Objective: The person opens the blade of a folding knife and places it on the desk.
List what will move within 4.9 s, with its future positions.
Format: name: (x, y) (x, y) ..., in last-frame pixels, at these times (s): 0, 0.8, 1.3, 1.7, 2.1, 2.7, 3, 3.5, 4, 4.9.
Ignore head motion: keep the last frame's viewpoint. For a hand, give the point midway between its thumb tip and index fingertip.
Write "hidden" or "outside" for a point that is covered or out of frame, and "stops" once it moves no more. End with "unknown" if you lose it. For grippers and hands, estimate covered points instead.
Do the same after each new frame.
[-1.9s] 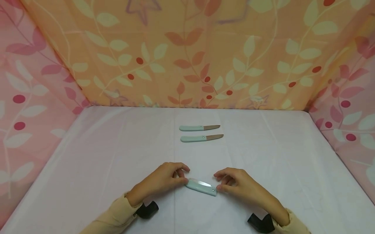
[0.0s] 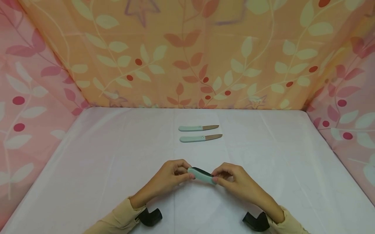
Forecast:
mint green folding knife: (202, 175) (207, 190) (210, 190) (209, 187) (208, 186) (207, 192) (206, 191) (206, 187) (206, 180) (202, 165)
left hand: (193, 176) (199, 191) (200, 191) (198, 189) (198, 188) (201, 192) (199, 192) (197, 186) (194, 176) (186, 160)
right hand: (211, 179) (206, 187) (207, 185) (210, 179) (208, 181) (205, 185) (206, 184) (213, 176) (222, 170) (225, 174)

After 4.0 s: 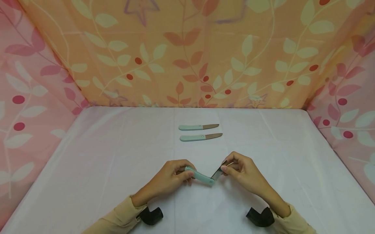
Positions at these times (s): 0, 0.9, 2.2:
mint green folding knife: (206, 179) (202, 164) (203, 155)
left hand: (194, 175) (186, 159) (187, 156)
right hand: (222, 169) (226, 173) (226, 153)

